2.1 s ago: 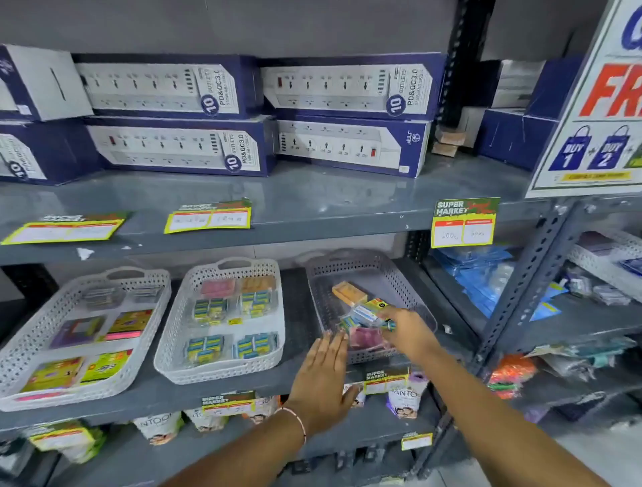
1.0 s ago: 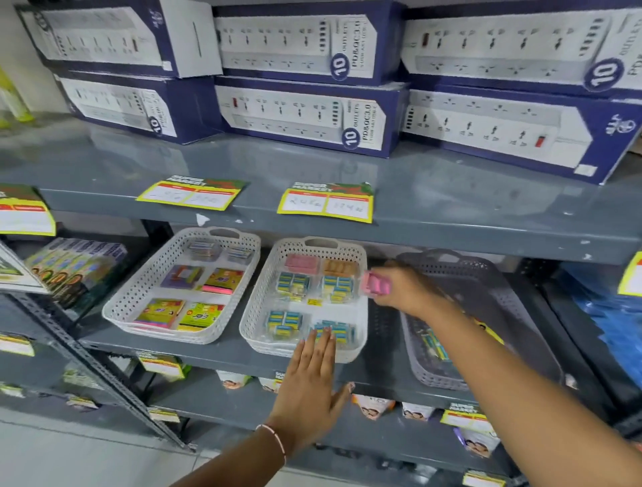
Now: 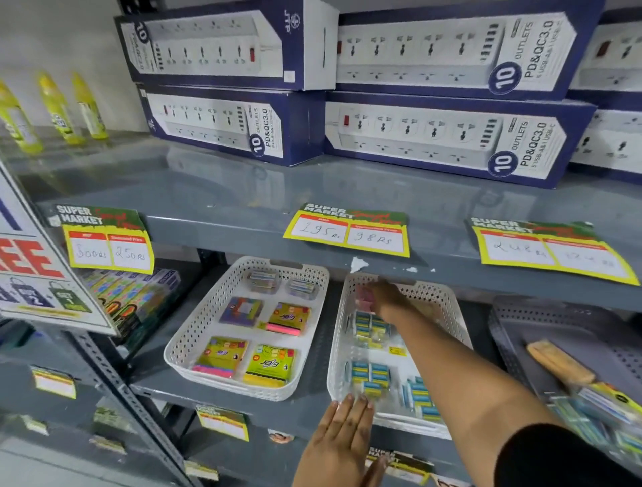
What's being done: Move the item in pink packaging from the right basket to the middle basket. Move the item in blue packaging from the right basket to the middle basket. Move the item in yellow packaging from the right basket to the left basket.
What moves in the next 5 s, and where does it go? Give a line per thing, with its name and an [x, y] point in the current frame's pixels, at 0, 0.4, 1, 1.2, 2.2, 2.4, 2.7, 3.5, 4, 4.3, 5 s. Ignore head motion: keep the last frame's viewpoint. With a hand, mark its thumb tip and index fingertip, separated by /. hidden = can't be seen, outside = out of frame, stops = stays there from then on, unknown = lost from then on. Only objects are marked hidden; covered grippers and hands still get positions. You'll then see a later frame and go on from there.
clear pack of blue-grey items: [605, 407] [605, 407] [603, 405] [596, 405] [398, 307] [330, 290] [299, 281] stops
blue striped eraser pack: [622, 442] [622, 442] [622, 442] [622, 442] [622, 442] [622, 442] [622, 442] [622, 442] [622, 442] [622, 442] outside
left hand: [384, 448]/[366, 407] [422, 425]/[419, 408] outside outside [335, 416]/[312, 361] [281, 417]/[266, 381] [268, 418]/[263, 395] [283, 409]/[268, 371] outside/[478, 446] outside outside
right hand: [369, 284]/[361, 287] [413, 316]/[414, 306] [635, 433]/[624, 400] [629, 444]/[613, 406] [402, 324]/[399, 300] [334, 305]/[333, 289] [303, 286]/[307, 275] [308, 283]/[313, 269] [546, 381]/[529, 357] outside/[641, 425] outside

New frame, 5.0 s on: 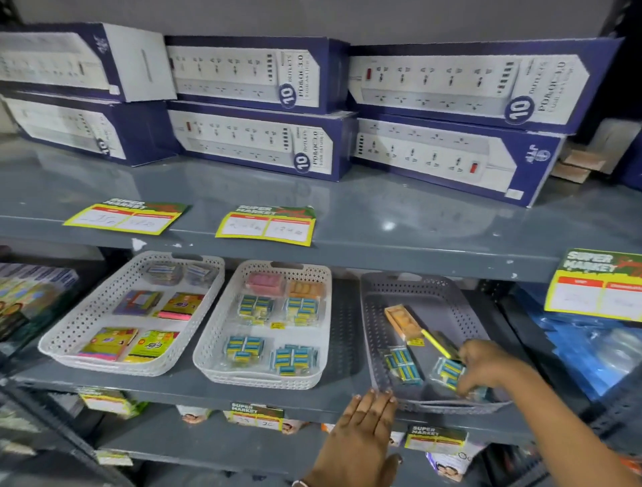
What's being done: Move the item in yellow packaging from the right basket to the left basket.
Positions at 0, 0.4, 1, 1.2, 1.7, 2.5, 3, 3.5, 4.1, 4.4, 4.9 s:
blue striped eraser pack: [451, 375] [430, 357] [239, 342] stops
blue striped eraser pack: [403, 365] [403, 365] [403, 365] [403, 365] [403, 365] [397, 366] [401, 350] [284, 351] [281, 357] [283, 354] [284, 350]
left hand: [399, 468]/[387, 418] [320, 421]/[311, 385] [231, 419]/[226, 383] [230, 419]/[226, 380] [231, 412]/[224, 378] [409, 476]/[401, 424] [355, 437]/[349, 386] [262, 410]/[259, 376] stops
right hand: [460, 398]/[462, 371] [423, 378]/[445, 360] [232, 360]/[239, 331] [235, 362]/[236, 332] [237, 366]/[237, 330] [416, 376]/[388, 342] [401, 345]/[400, 334] [297, 346]/[289, 333] [297, 364]/[282, 349] [296, 364]/[288, 344] [294, 370]/[287, 341]

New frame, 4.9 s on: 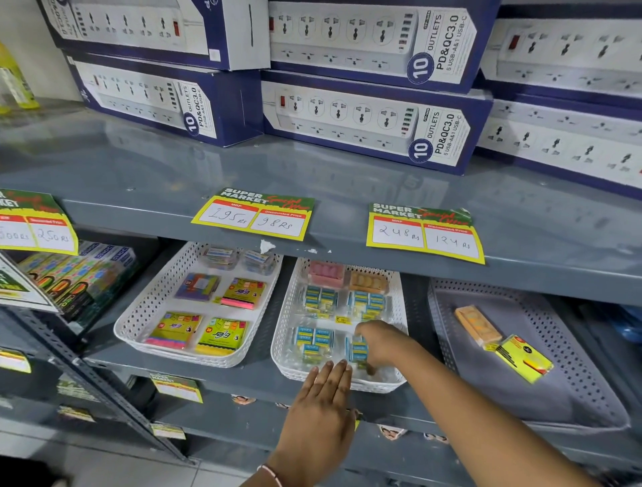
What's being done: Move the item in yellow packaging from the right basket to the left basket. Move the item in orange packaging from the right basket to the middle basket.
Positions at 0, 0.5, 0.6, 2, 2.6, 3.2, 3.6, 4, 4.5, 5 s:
yellow sticky note pack: [524, 358] [524, 358] [524, 358] [359, 320] [218, 331] [221, 335] stops
orange eraser pack: [478, 326] [478, 326] [478, 326] [478, 326] [478, 326] [478, 326] [478, 326] [479, 323] [457, 286] [368, 277]
left hand: [351, 415]/[345, 375] [354, 415]/[343, 378] [360, 415]/[347, 377] [324, 404]/[308, 354] [212, 405]/[203, 368] [245, 391]/[232, 345] [433, 439]/[429, 384] [497, 482]/[493, 425] [449, 433]/[441, 382] [378, 418]/[374, 384]
right hand: [373, 372]/[360, 339] [378, 329]/[381, 304] [431, 319]/[432, 308] [363, 356]/[374, 322] [222, 347]/[224, 326] [232, 329]/[238, 305] [430, 326]/[430, 318] [474, 341]/[480, 337] [457, 302]/[463, 303] [383, 282]/[380, 282]

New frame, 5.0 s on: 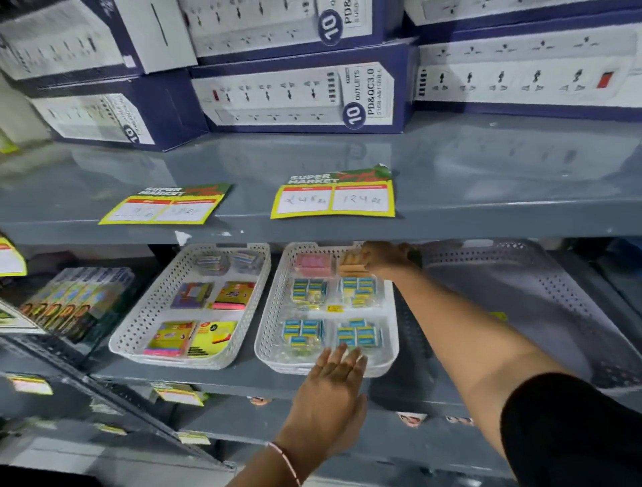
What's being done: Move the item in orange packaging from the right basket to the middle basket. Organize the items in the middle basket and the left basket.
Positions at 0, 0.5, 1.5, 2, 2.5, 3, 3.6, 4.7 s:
blue striped eraser pack: [302, 330] [302, 330] [299, 325] [268, 307] [268, 307] [268, 307] [295, 317] [285, 325]
blue striped eraser pack: [357, 335] [357, 335] [346, 336] [346, 329] [349, 316] [359, 333] [351, 332] [372, 332]
left hand: [362, 402]/[360, 368] [355, 367]/[351, 340] [305, 359]/[315, 323] [320, 348]/[311, 285] [343, 340]/[337, 302] [351, 358]/[348, 324] [318, 349]/[325, 290] [216, 288]/[216, 295]
right hand: [371, 264]/[367, 264] [359, 259]/[367, 243] [353, 360]/[351, 332] [344, 341]/[336, 309] [366, 316]/[367, 314] [374, 330]/[374, 323] [355, 312]/[356, 306] [288, 288]/[293, 298]

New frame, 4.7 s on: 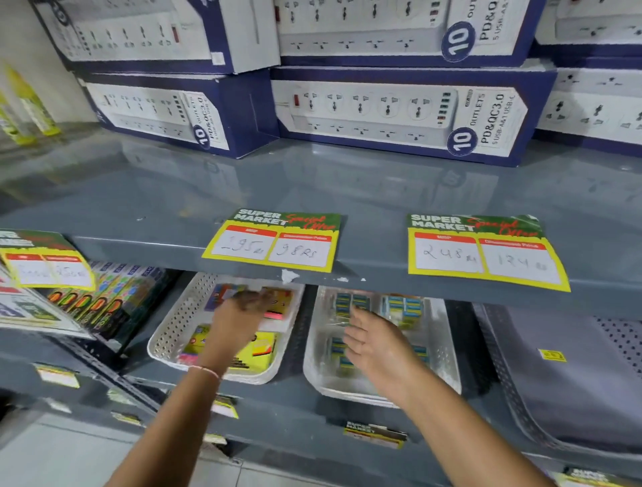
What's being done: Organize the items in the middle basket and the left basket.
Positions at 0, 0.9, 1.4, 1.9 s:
left hand: [267, 302]/[265, 308] [240, 312]/[238, 320] [235, 287]/[234, 306] [251, 279]/[251, 296]
right hand: [347, 312]/[345, 319] [257, 306]/[257, 313] [275, 289]/[263, 301] [272, 281]/[263, 288]

